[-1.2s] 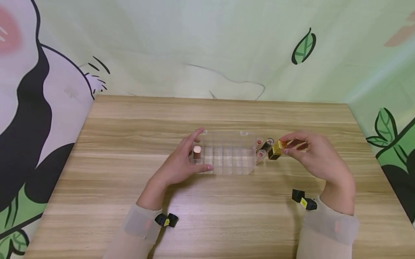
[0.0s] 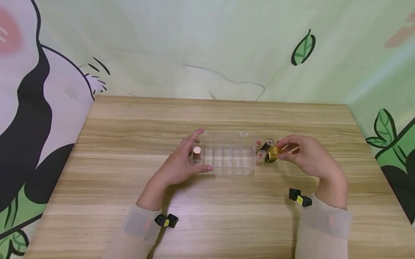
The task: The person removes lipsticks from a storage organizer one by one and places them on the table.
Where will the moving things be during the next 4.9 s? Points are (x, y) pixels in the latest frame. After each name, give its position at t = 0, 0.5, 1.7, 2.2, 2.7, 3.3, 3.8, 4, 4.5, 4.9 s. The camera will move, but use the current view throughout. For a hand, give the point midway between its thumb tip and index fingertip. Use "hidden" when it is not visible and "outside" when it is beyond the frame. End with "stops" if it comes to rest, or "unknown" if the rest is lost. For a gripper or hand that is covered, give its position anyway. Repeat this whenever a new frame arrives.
right hand: (269, 149) (267, 150) (265, 152) (264, 154) (264, 153) (266, 148) (256, 144) (250, 144) (241, 145) (233, 146)

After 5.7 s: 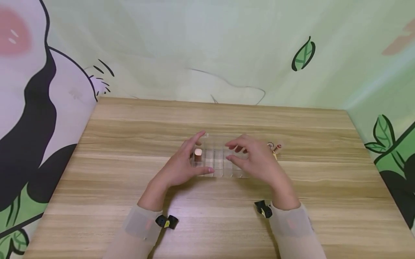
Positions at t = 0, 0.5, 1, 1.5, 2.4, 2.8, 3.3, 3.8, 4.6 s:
rose-gold lipstick tube: (198, 155) (198, 155) (198, 155) (198, 155) (199, 156) (201, 155) (201, 152) (205, 150) (211, 146)
right hand: (222, 150) (217, 150) (207, 150) (197, 149) (196, 151) (197, 150) (200, 147) (203, 144) (211, 140)

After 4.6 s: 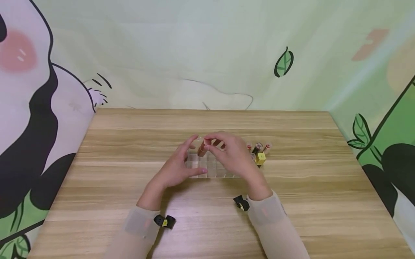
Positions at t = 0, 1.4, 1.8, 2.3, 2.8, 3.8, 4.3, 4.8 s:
rose-gold lipstick tube: (204, 147) (231, 143) (240, 142) (250, 141) (260, 141) (271, 145) (273, 148) (273, 153)
right hand: (203, 142) (230, 139) (239, 137) (249, 136) (258, 135) (267, 139) (269, 142) (268, 147)

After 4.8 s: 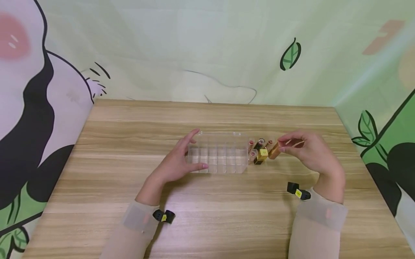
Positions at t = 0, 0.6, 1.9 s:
rose-gold lipstick tube: (276, 150) (274, 153) (270, 157)
right hand: (271, 144) (269, 147) (264, 152)

